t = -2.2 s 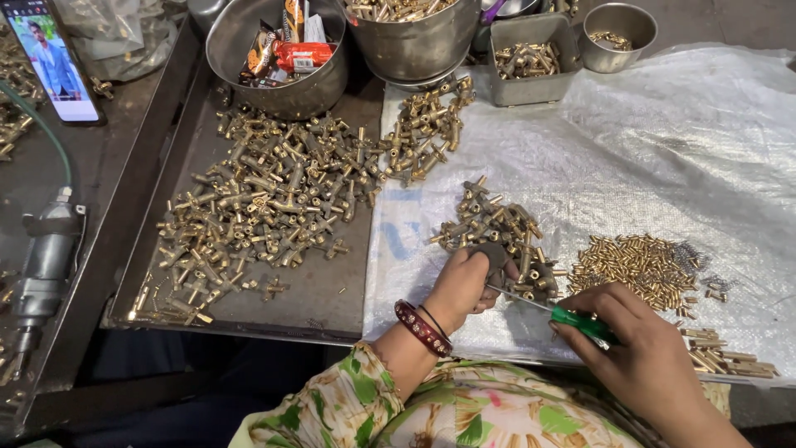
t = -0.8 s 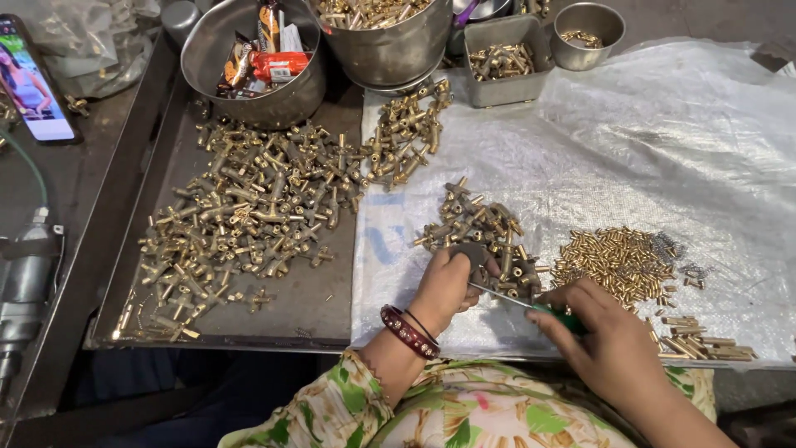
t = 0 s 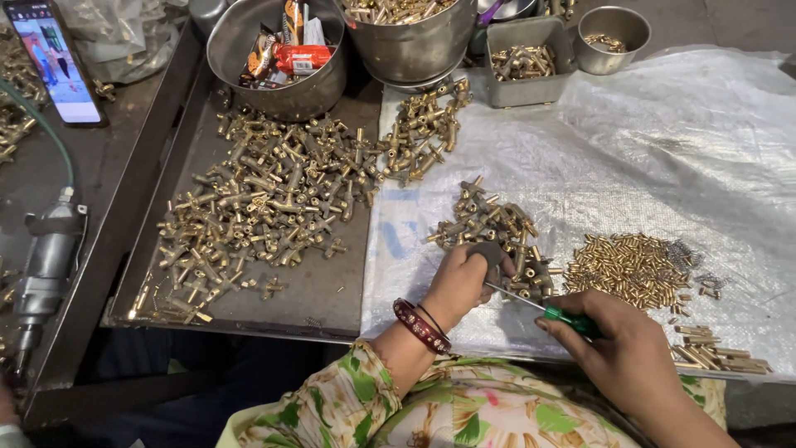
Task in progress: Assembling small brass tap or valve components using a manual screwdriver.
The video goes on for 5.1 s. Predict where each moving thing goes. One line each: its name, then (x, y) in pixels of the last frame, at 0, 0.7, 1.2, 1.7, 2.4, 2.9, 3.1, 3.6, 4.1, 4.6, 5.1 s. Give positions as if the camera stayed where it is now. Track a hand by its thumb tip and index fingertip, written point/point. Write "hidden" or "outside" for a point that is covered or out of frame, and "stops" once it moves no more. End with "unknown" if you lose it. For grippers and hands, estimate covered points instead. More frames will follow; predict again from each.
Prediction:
green-handled screwdriver: (550, 312) (552, 318) (540, 333) (576, 291) (572, 287) (574, 297) (576, 300) (581, 306) (584, 308) (570, 301) (565, 302)
brass valve body: hidden hidden hidden (366, 185) (485, 252) (493, 258) stops
left hand: (487, 260)/(509, 273) (510, 266)/(527, 213) (330, 270)/(349, 242) (346, 182)/(341, 158) (487, 232)/(497, 246) (500, 220)/(513, 257) (498, 230)/(515, 256) (498, 233)/(517, 258) (495, 237)/(519, 258) (489, 238)/(511, 253) (494, 236)/(511, 255)
right hand: (544, 325)/(559, 308) (552, 335)/(551, 323) (540, 351)/(542, 323) (575, 310)/(574, 286) (576, 303)/(585, 275) (575, 316)/(586, 292) (582, 318)/(588, 296) (583, 324)/(593, 300) (584, 325)/(593, 302) (578, 319)/(582, 296) (573, 319)/(575, 295)

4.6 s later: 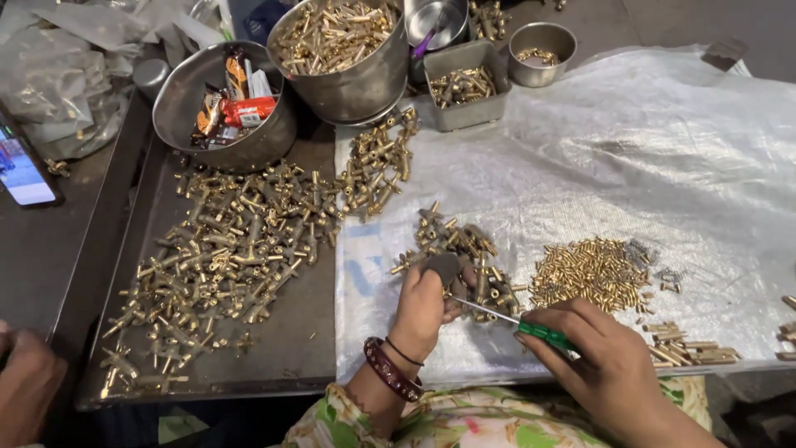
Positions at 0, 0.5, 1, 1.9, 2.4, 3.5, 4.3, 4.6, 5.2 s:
right hand: (533, 343)/(532, 320) (529, 342)/(526, 319) (529, 346)/(528, 323) (521, 337)/(532, 313) stops

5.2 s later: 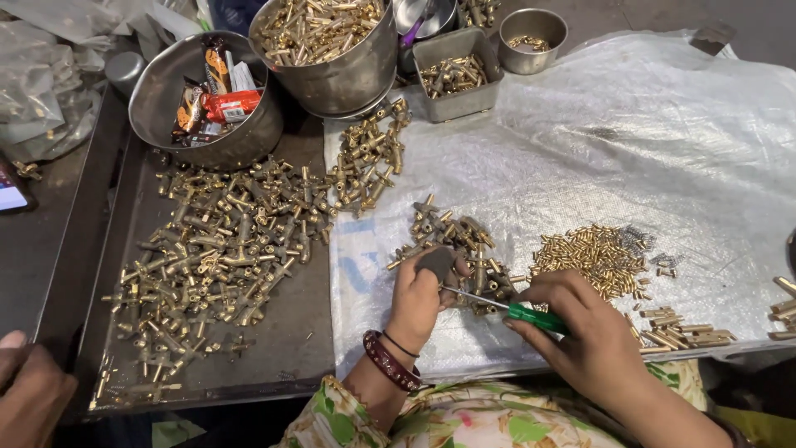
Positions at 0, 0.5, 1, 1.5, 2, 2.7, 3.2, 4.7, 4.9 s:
green-handled screwdriver: (512, 310) (510, 311) (513, 309) (512, 308) (509, 309) (515, 311) (531, 325) (519, 304) (521, 295)
left hand: (441, 257)/(462, 273) (442, 255)/(461, 271) (443, 257)/(463, 274) (440, 264)/(462, 270) (443, 260)/(463, 272) (452, 260)/(473, 275) (440, 230)/(446, 201) (289, 261)/(275, 229) (300, 262)/(288, 224)
right hand: (513, 328)/(524, 299) (511, 330)/(523, 295) (510, 321)/(524, 300) (516, 324)/(525, 304) (517, 326)/(523, 306) (521, 321)/(525, 322) (536, 336)/(538, 321) (532, 322)/(530, 296) (533, 316)/(530, 290)

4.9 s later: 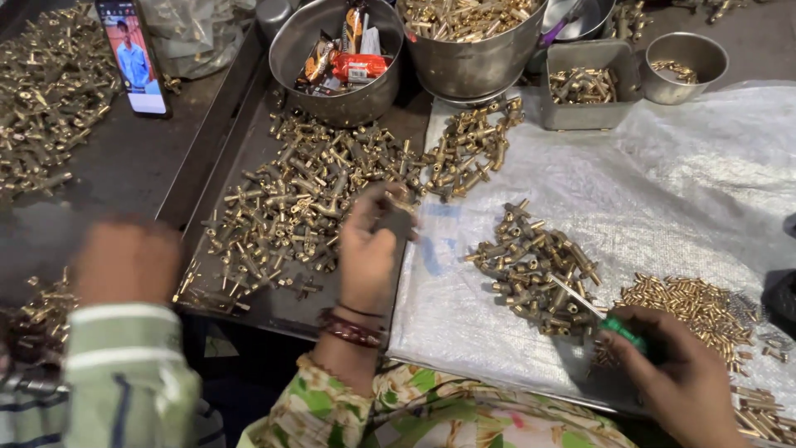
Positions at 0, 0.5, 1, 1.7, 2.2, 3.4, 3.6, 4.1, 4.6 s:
green-handled screwdriver: (606, 320) (573, 325) (571, 330) (570, 333) (571, 331) (569, 327) (567, 328) (567, 325) (567, 333)
brass valve body: (398, 205) (498, 290) stops
left hand: (398, 226)/(398, 188) (507, 258)/(520, 288) (498, 246)/(515, 280) (503, 260)/(522, 284) (501, 271)/(523, 282) (505, 258)/(522, 286) stops
right hand: (614, 345)/(618, 317) (575, 345)/(586, 323) (571, 348)/(583, 330) (570, 351)/(582, 328) (572, 351)/(584, 331) (573, 346)/(583, 327) (572, 351)/(587, 330) (572, 347)/(586, 327) (566, 354)/(580, 331)

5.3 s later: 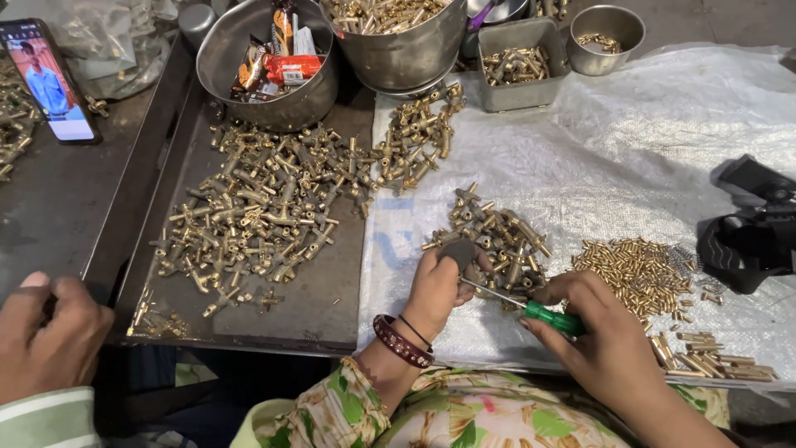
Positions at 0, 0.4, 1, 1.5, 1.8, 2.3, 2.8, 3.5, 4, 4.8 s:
green-handled screwdriver: (530, 309) (529, 310) (528, 310) (529, 310) (527, 310) (526, 307) (528, 309) (526, 326) (526, 322) (553, 310)
left hand: (466, 249)/(484, 268) (465, 247)/(483, 268) (466, 249)/(485, 268) (467, 248)/(485, 269) (467, 248)/(484, 269) (465, 248)/(485, 269) (472, 259)/(493, 275) (432, 195)/(429, 156) (344, 157)/(345, 143) (487, 249)/(496, 258)
right hand: (532, 327)/(546, 303) (528, 328)/(543, 301) (531, 329)/(540, 305) (524, 328)/(541, 296) (525, 328)/(537, 296) (527, 327)/(539, 302) (538, 321)/(535, 314) (532, 340)/(530, 328) (535, 335)/(533, 318) (559, 329)/(559, 298)

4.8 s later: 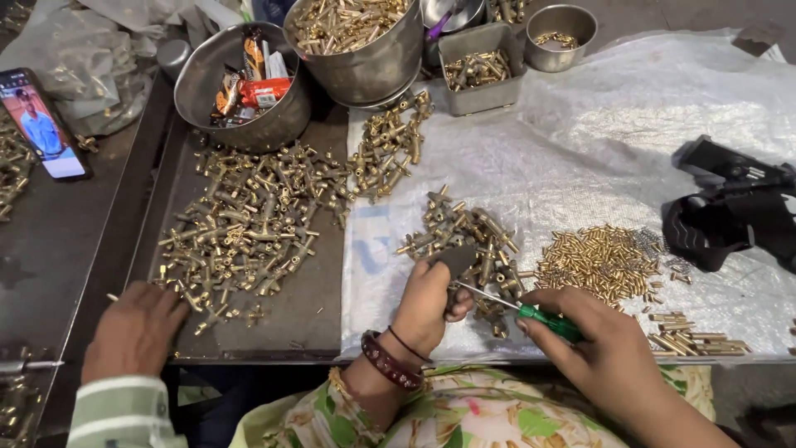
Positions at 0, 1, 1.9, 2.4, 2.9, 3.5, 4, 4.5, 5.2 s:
green-handled screwdriver: (522, 310) (526, 316) (526, 317) (541, 296) (531, 299) (535, 304) stops
brass valve body: (453, 287) (454, 279) (468, 295) (466, 277) stops
left hand: (459, 254)/(469, 263) (456, 248)/(473, 276) (470, 273)/(492, 284) (464, 258)/(482, 255) (468, 257)/(482, 275) (464, 250)/(482, 271) (460, 255)/(479, 266) (458, 255)/(477, 272) (464, 261)/(485, 273)
right hand: (528, 329)/(527, 298) (532, 331)/(533, 310) (539, 338)/(548, 317) (561, 316)/(560, 284) (543, 320)/(540, 288) (550, 325)/(549, 294) (546, 327)/(546, 296) (543, 327)/(543, 297) (550, 331)/(546, 300)

